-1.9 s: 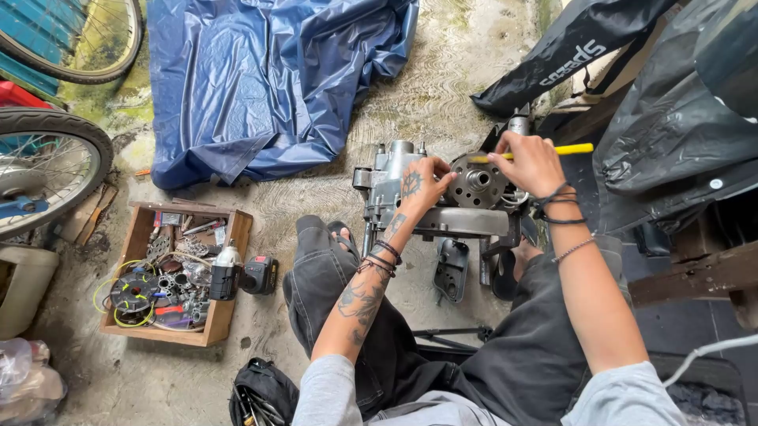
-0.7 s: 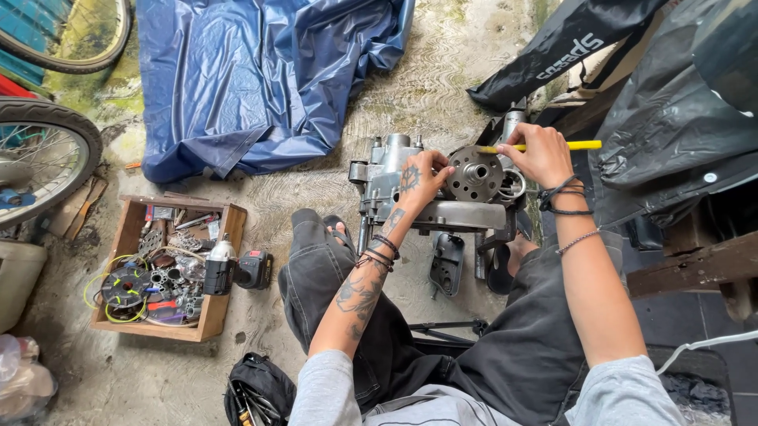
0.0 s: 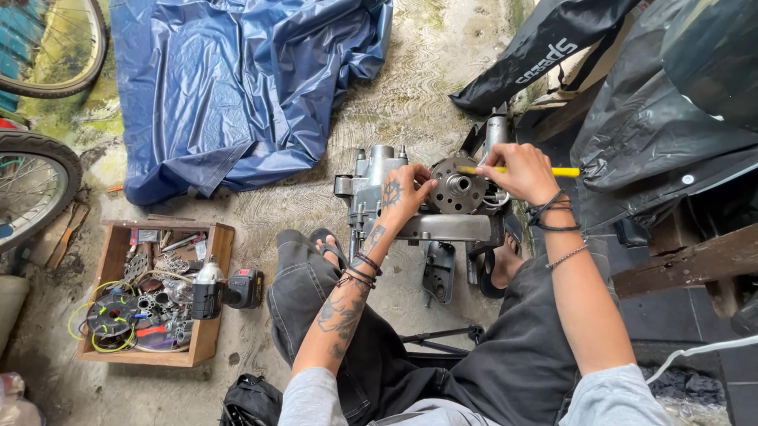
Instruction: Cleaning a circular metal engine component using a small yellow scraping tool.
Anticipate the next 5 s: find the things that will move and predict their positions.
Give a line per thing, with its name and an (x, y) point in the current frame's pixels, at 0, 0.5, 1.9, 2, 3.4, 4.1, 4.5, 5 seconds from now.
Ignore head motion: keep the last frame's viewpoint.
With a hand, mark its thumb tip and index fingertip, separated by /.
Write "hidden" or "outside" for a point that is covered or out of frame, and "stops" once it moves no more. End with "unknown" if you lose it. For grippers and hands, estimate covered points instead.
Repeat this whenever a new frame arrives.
yellow-handled wire brush: (519, 170) (516, 177) (503, 150) (507, 148) (515, 157) (520, 180) (526, 173) (521, 170)
right hand: (482, 171)/(488, 170) (482, 174)/(487, 173) (462, 164)/(469, 162) (466, 163)/(473, 160) (477, 169)/(483, 166) (481, 179)/(487, 178) (486, 170)/(494, 168) (482, 170)/(489, 167)

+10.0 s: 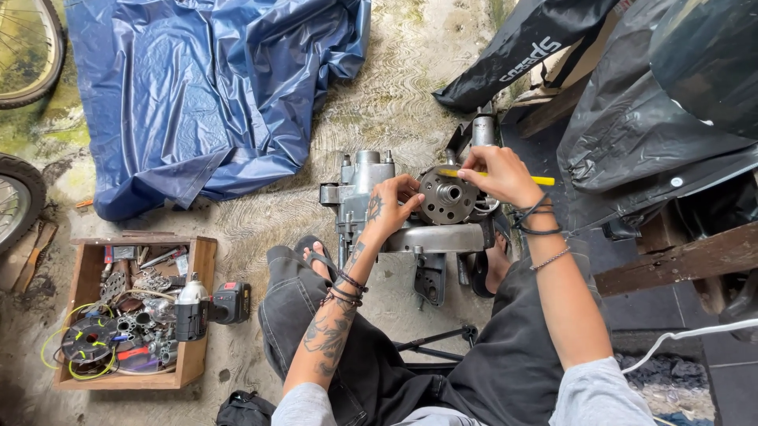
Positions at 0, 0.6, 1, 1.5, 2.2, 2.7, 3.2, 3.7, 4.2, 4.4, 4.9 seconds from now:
yellow-handled wire brush: (496, 176) (491, 175) (504, 164) (504, 167) (496, 187) (514, 173) (499, 159) (496, 151) (482, 156) (493, 149) (491, 154)
round perforated metal plate: (447, 195) (445, 195) (445, 195) (448, 163) (443, 197) stops
left hand: (424, 196)/(422, 188) (423, 196)/(421, 189) (421, 197)/(422, 191) (417, 158)/(419, 150) (423, 200)/(419, 186) (422, 194)/(418, 189) (425, 203)/(417, 188) stops
right hand: (459, 175)/(463, 171) (458, 171)/(461, 167) (471, 175)/(480, 168) (472, 154)/(475, 145) (463, 192)/(467, 182) (481, 155)/(483, 161) (446, 159)/(469, 165) (444, 168)/(463, 161) (429, 185)/(449, 173) (439, 175)/(459, 163) (433, 178)/(454, 168)

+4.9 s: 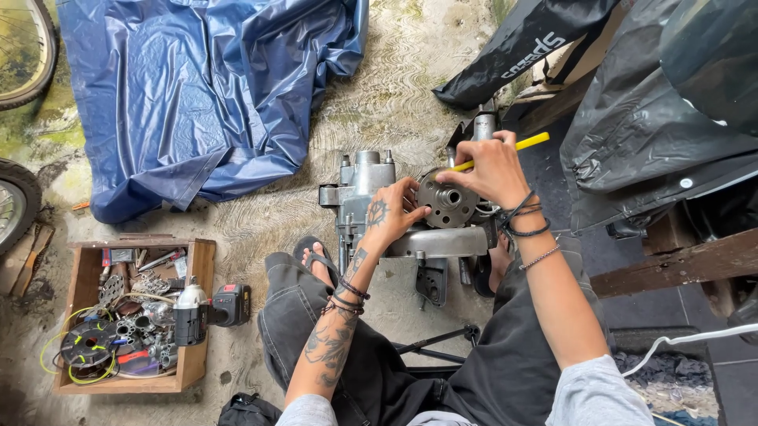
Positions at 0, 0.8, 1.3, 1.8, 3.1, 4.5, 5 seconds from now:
yellow-handled wire brush: (495, 155) (497, 166) (512, 186) (517, 182) (513, 188) (514, 183) (512, 189)
right hand: (435, 180)/(457, 170) (462, 177)/(464, 175) (470, 187)/(476, 187) (477, 181)/(485, 181) (473, 188)/(479, 189) (473, 179)/(480, 178) (470, 188)/(478, 189)

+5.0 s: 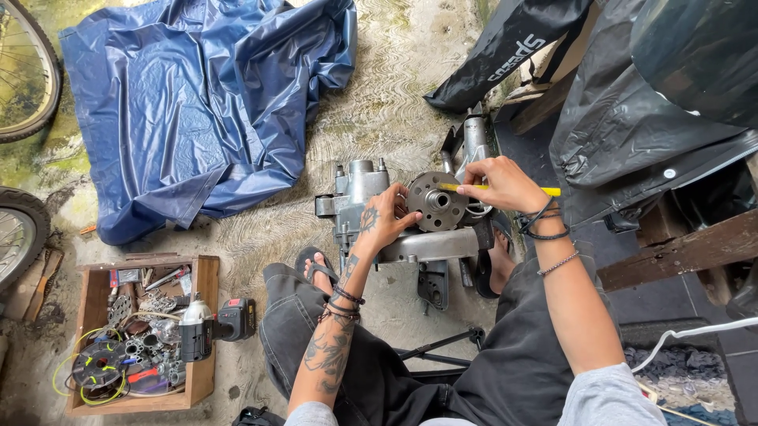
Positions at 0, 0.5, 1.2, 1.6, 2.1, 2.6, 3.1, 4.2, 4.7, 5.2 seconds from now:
yellow-handled wire brush: (500, 189) (503, 182) (502, 183) (501, 189) (509, 174) (519, 191) (491, 179) (499, 175) (497, 194) (483, 183)
left hand: (419, 216)/(407, 200) (419, 216)/(407, 200) (418, 216)/(407, 200) (417, 216)/(406, 199) (418, 216)/(407, 199) (417, 202)/(409, 194) (416, 207)/(403, 197) (416, 200)/(404, 190) (416, 200)/(409, 183) (418, 202)/(409, 185)
right hand: (459, 191)/(467, 191) (461, 181)/(469, 181) (461, 181)/(468, 181) (460, 188)/(467, 190) (475, 182)/(477, 180) (475, 210)/(486, 199) (461, 190)/(464, 188) (468, 162)/(473, 153) (460, 187)/(464, 183) (449, 190)/(451, 186)

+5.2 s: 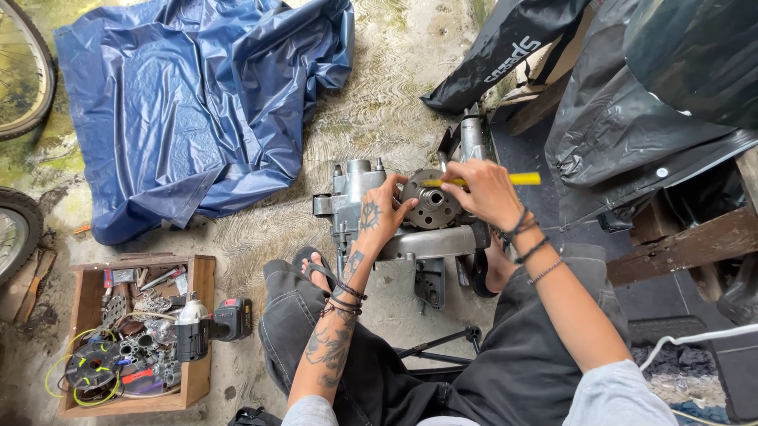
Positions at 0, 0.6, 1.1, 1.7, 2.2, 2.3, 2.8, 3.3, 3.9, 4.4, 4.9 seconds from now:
yellow-handled wire brush: (480, 181) (474, 160) (494, 182) (494, 190) (494, 194) (491, 193) (491, 183) (491, 188) (491, 201) (497, 200) (497, 194)
right hand: (446, 188)/(449, 185) (436, 176)/(439, 173) (445, 186)/(458, 182) (447, 184)/(461, 184) (445, 184)/(460, 185) (446, 184)/(461, 184) (452, 185)/(457, 180) (449, 185)/(453, 181) (452, 192)/(454, 191) (455, 189)/(459, 188) (459, 182)/(463, 182)

